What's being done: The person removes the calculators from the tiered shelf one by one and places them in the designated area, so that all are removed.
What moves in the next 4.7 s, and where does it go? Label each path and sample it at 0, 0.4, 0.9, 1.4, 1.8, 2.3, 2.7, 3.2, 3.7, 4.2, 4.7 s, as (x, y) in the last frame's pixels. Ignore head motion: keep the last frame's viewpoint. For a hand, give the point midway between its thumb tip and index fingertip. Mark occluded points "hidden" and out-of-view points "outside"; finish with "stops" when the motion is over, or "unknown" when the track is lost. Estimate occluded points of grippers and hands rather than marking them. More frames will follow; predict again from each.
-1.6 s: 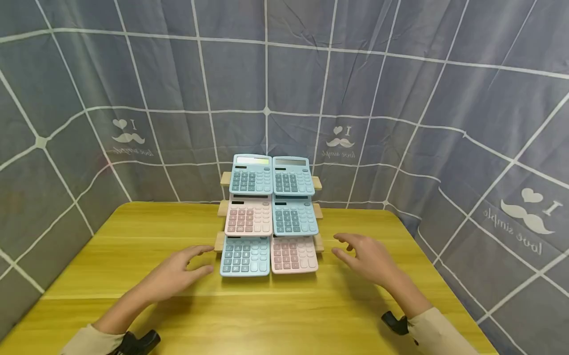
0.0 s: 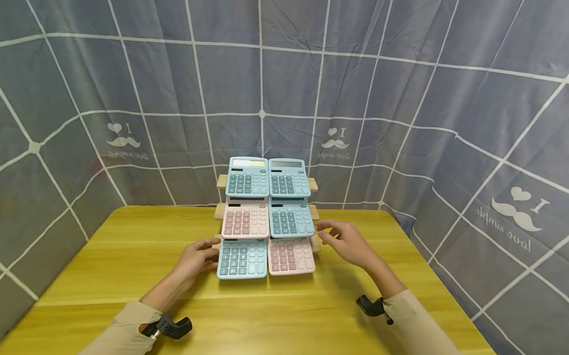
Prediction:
right hand: (314, 230) (314, 218) (315, 204) (312, 192) (313, 190) (308, 188) (307, 187) (303, 188) stops

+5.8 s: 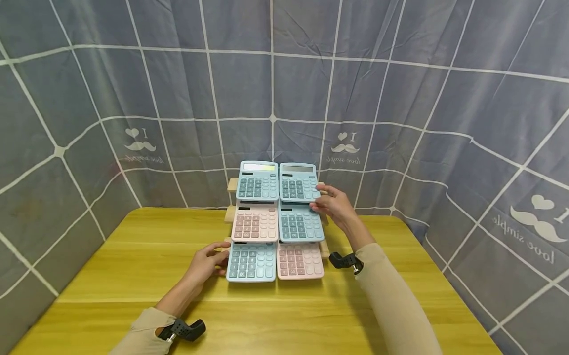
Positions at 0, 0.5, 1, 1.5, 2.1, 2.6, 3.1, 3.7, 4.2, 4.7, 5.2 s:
light blue calculator: (299, 182) (299, 183) (300, 183) (303, 183) (308, 183) (317, 180) (333, 182) (352, 189) (362, 199) (366, 212) (369, 219)
right hand: (313, 194) (312, 195) (314, 193) (319, 194) (323, 193) (333, 191) (349, 193) (368, 200) (379, 211) (381, 223) (385, 231)

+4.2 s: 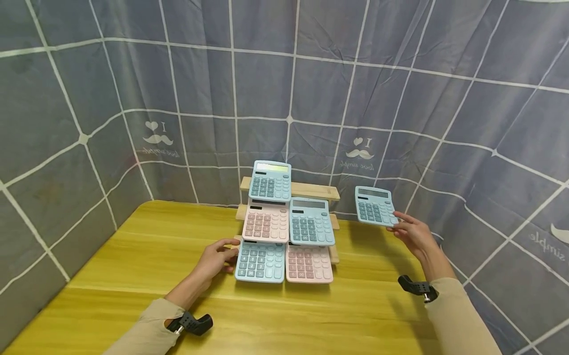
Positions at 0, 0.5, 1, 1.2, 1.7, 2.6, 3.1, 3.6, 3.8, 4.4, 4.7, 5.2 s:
light blue calculator: (375, 206) (378, 219) (380, 226) (381, 230) stops
right hand: (392, 219) (393, 231) (397, 240) (398, 244) (398, 247) (401, 249) (400, 249) (402, 246) (402, 244) (389, 229) (383, 223) (374, 214)

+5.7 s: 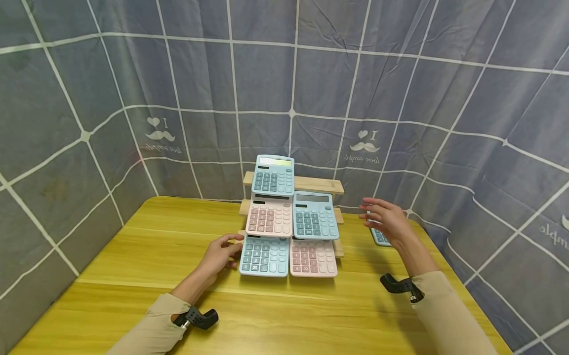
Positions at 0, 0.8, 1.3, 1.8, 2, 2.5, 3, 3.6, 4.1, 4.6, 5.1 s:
right hand: (362, 203) (334, 196) (315, 194) (304, 190) (301, 189) (296, 190) (291, 190) stops

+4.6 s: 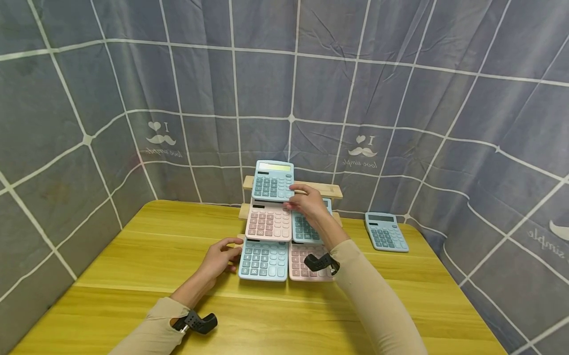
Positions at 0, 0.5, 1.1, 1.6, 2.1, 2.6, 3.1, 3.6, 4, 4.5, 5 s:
light blue calculator: (274, 181) (274, 182) (274, 182) (277, 180) (284, 178) (295, 176) (310, 174) (325, 176) (336, 178) (351, 183) (364, 192)
right hand: (286, 193) (286, 193) (288, 193) (291, 193) (299, 190) (310, 187) (325, 187) (341, 188) (352, 189) (369, 195) (382, 204)

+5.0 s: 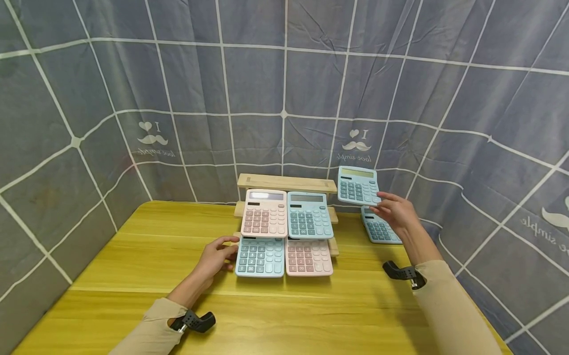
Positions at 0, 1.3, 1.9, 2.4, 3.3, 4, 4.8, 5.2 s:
light blue calculator: (358, 186) (359, 210) (353, 219) (349, 223) stops
right hand: (376, 198) (376, 222) (369, 230) (364, 234) (363, 236) (368, 236) (370, 241) (369, 241)

